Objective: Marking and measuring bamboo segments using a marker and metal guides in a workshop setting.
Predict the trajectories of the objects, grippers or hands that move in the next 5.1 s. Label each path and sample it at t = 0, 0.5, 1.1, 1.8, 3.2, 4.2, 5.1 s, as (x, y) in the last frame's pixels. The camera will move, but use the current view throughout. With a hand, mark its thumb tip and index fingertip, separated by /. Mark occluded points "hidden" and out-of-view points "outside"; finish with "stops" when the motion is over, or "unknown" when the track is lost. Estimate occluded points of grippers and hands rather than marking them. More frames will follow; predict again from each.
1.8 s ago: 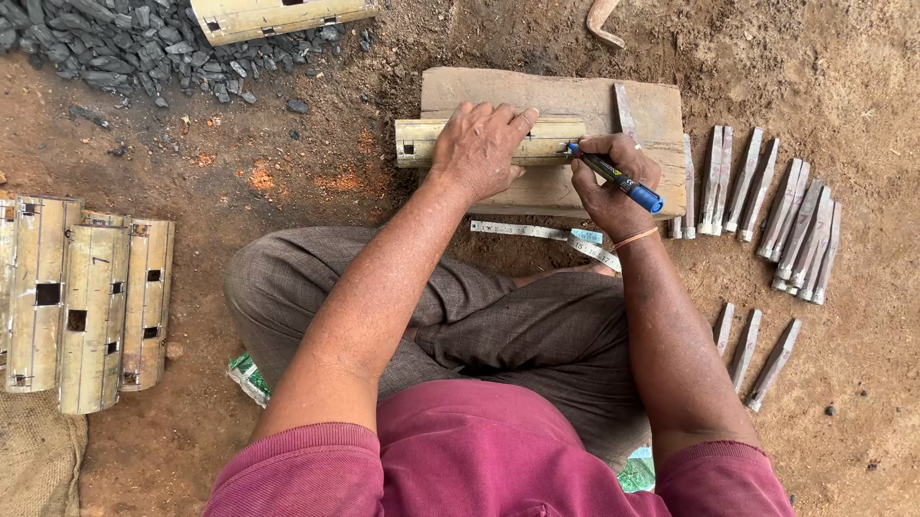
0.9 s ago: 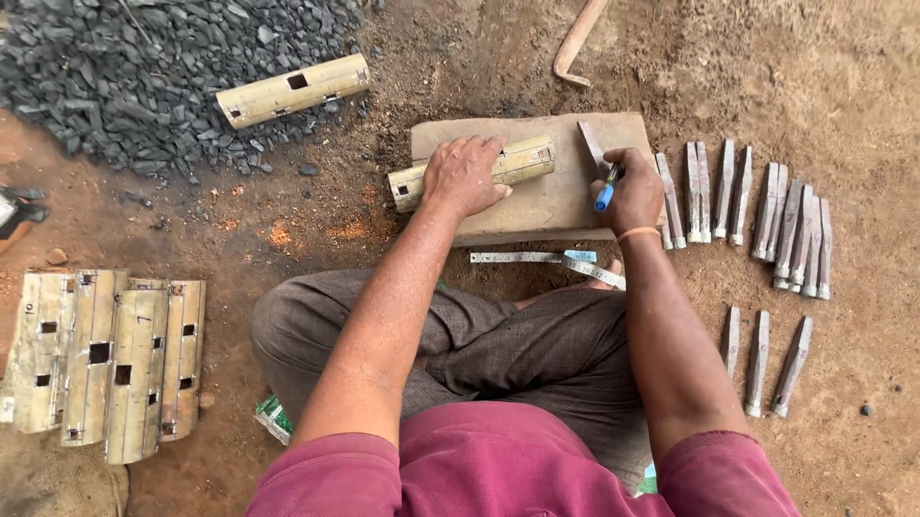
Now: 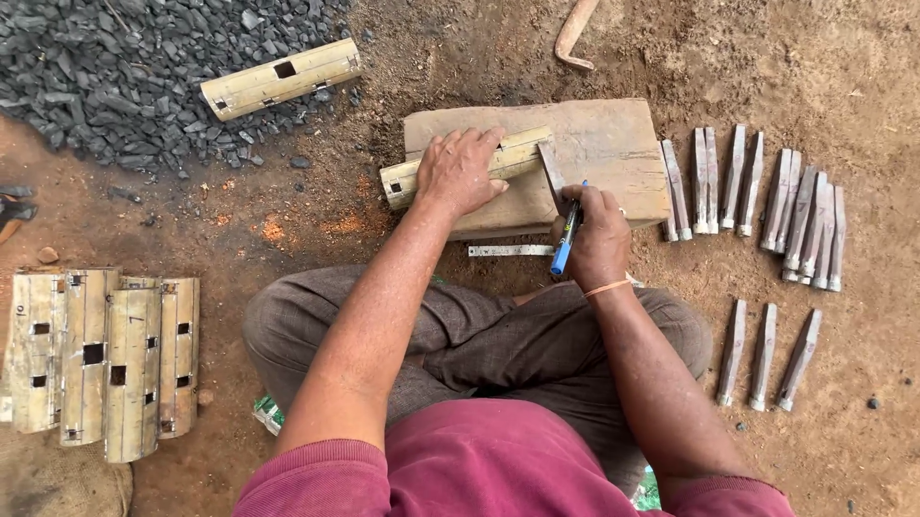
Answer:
bamboo segment with square holes: (467, 168) (466, 165) (469, 160) (472, 156) (457, 164) (463, 157) (462, 138)
blue and black marker: (568, 233) (568, 233) (568, 231) (558, 235) (700, 183) (610, 189) (480, 284)
tapered steel chisel: (556, 191) (558, 190) (559, 188) (566, 188) (588, 174) (608, 156) (477, 221)
left hand: (506, 191)/(496, 130) (503, 189)/(495, 129) (504, 186)/(498, 125) (506, 182)/(501, 115) (495, 187)/(486, 125) (408, 211)/(392, 143) (407, 161)/(412, 146)
right hand: (562, 217)/(570, 191) (562, 218)/(567, 192) (563, 218)/(566, 193) (567, 220)/(563, 195) (655, 157)/(669, 150) (607, 184)/(615, 163) (461, 263)/(458, 248)

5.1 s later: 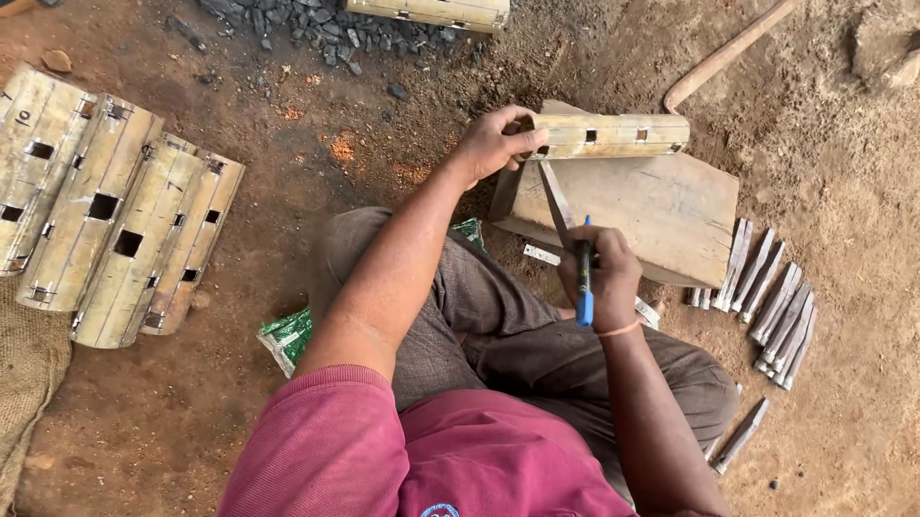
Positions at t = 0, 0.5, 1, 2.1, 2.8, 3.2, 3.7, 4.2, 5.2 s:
bamboo segment with square holes: (601, 136) (597, 138) (598, 139) (592, 148) (596, 149) (578, 141) (556, 137) (551, 122) (566, 133)
blue and black marker: (585, 274) (572, 262) (656, 276) (676, 246) (766, 441) (667, 402) (748, 419) (717, 275) (667, 154)
tapered steel chisel: (561, 217) (558, 207) (649, 227) (681, 212) (668, 202) stops
tapered steel chisel: (720, 408) (720, 408) (720, 408) (720, 408) (720, 408) (677, 393) (741, 394) (710, 261) (649, 161)
left hand: (544, 135)/(537, 123) (545, 142)/(534, 125) (546, 176)/(541, 111) (529, 175)/(533, 122) (534, 172)/(541, 124) (512, 166)/(512, 99) (541, 169)/(562, 115) (535, 144)/(561, 105) (543, 140)/(576, 102)
right hand: (569, 249)/(579, 234) (564, 234)/(572, 218) (658, 256)/(663, 242) (703, 240)/(703, 223) (743, 418)/(756, 413) (675, 399)/(685, 392) (735, 398)/(755, 399) (696, 255)/(719, 229) (641, 173)/(647, 149)

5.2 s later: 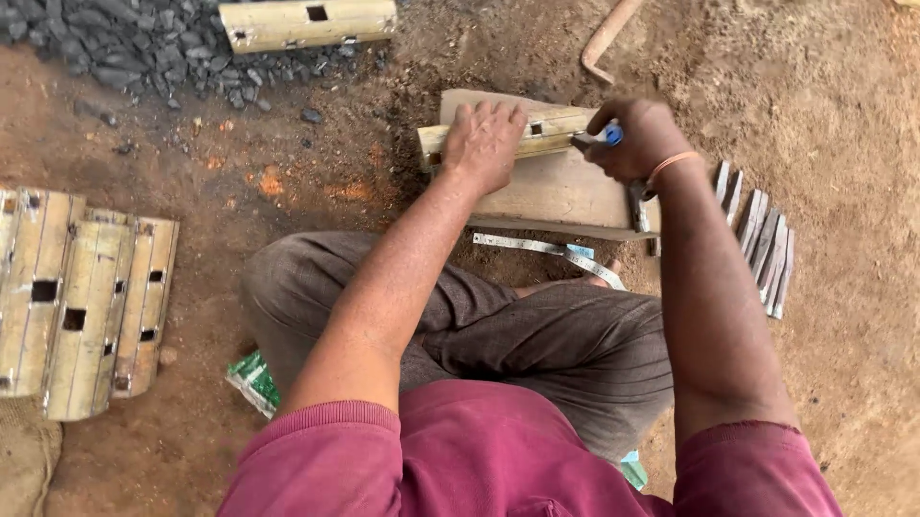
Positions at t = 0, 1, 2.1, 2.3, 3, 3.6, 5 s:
bamboo segment with square holes: (510, 136) (504, 131) (497, 124) (499, 124) (494, 117) (588, 104) (482, 120)
blue and black marker: (609, 135) (668, 207) (620, 190) (600, 186) (569, 170) (637, 187) (577, 201)
tapered steel chisel: (592, 145) (618, 176) (593, 185) (574, 189) (564, 168) (634, 188) (571, 186)
left hand: (490, 148)/(514, 106) (508, 165)/(524, 107) (502, 159)/(517, 100) (515, 164)/(518, 102) (513, 151)/(520, 87) (590, 109)/(633, 68) (501, 158)/(510, 90)
right hand: (589, 159)/(590, 134) (640, 177)/(624, 173) (602, 173)/(582, 183) (572, 184)/(570, 176) (556, 181)/(568, 156) (606, 159)/(650, 146) (563, 195)/(581, 176)

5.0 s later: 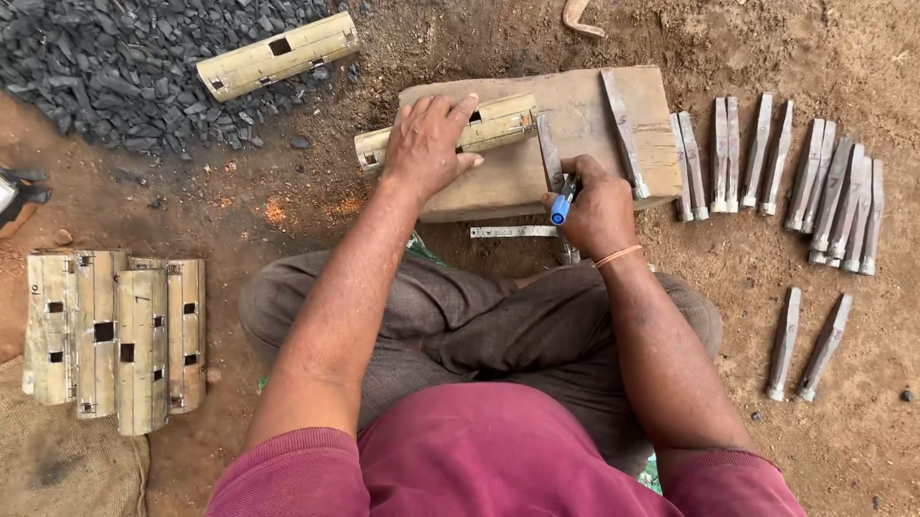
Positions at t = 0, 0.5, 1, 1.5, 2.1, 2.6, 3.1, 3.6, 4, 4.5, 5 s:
bamboo segment with square holes: (447, 132) (451, 127) (449, 130) (448, 131) (454, 143) (444, 147) (457, 149) (460, 145) stops
blue and black marker: (565, 200) (544, 200) (541, 196) (536, 198) (588, 144) (618, 151) (580, 164) stops
tapered steel chisel: (556, 184) (544, 177) (545, 175) (542, 178) (589, 131) (578, 136) stops
left hand: (478, 166)/(470, 93) (483, 161)/(474, 91) (480, 163)/(473, 94) (480, 165)/(475, 95) (486, 177)/(477, 118) (474, 176)/(483, 107) (503, 177)/(501, 111) (506, 170)/(505, 107) stops
right hand: (546, 197)/(566, 170) (541, 193)/(554, 162) (543, 189)/(555, 163) (546, 191)/(553, 166) (602, 140)/(601, 122) (573, 135)/(572, 120) (536, 155)/(549, 146) (536, 152)/(545, 140) stops

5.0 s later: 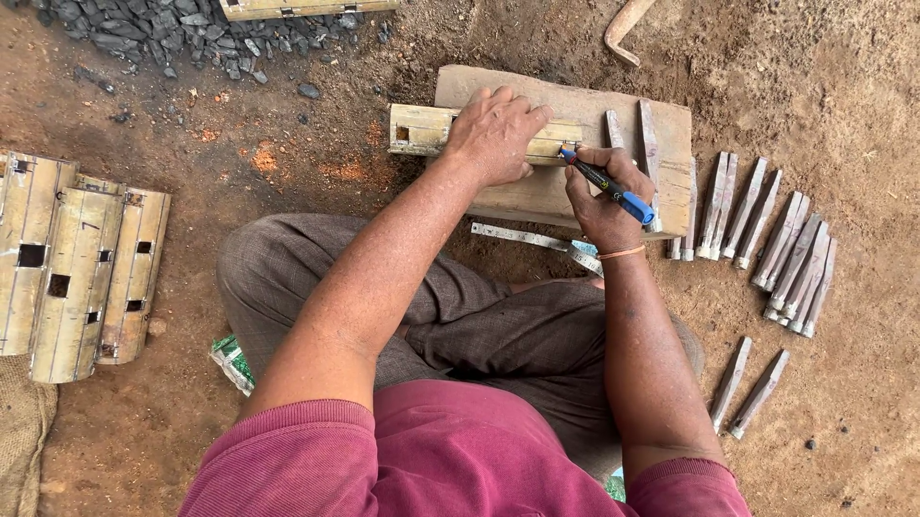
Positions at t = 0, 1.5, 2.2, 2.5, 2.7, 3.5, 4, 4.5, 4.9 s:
blue and black marker: (608, 185) (606, 182) (605, 179) (645, 171) (615, 177) (573, 196) stops
tapered steel chisel: (618, 161) (618, 161) (618, 161) (618, 161) (613, 163) (573, 169) stops
right hand: (570, 166)/(584, 157) (570, 162)/(583, 152) (568, 161)/(581, 153) (618, 144)/(624, 137) (606, 172)/(622, 144) (562, 184)/(581, 163) (545, 181)/(579, 164) stops

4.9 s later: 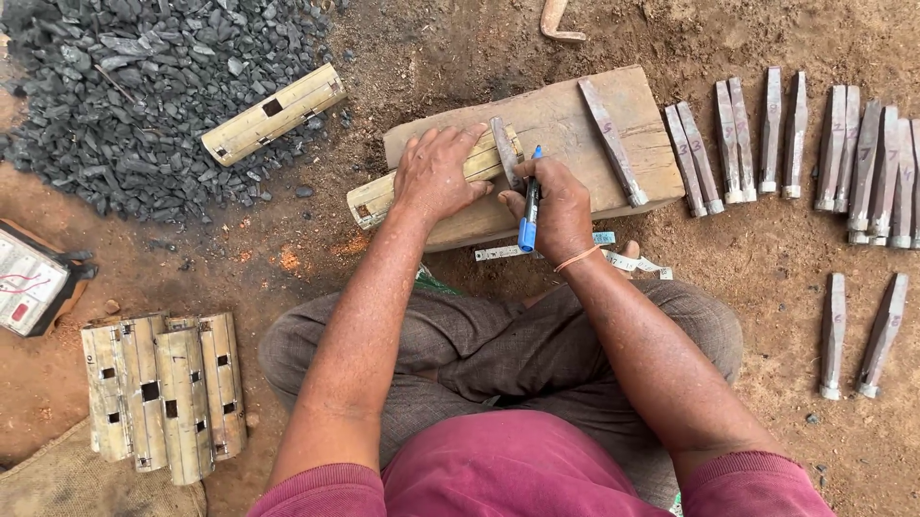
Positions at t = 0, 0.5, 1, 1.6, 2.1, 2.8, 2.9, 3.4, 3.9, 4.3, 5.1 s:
blue and black marker: (530, 203) (532, 197) (533, 200) (540, 210) (548, 222) (549, 179) (551, 179) (570, 160) (551, 170) (551, 182) (568, 149)
tapered steel chisel: (515, 177) (515, 176) (518, 176) (520, 188) (525, 203) (531, 208) (532, 209) (505, 151) (498, 164) (513, 179) (539, 123)
right hand: (503, 197)/(521, 172) (501, 194)/(521, 169) (503, 192)/(523, 169) (512, 202)/(525, 181) (524, 211)/(533, 190) (506, 192)/(530, 164) (506, 194)/(530, 165) (526, 161)/(536, 121) (503, 179)/(517, 136) (499, 190)/(509, 150) (537, 137)/(552, 111)

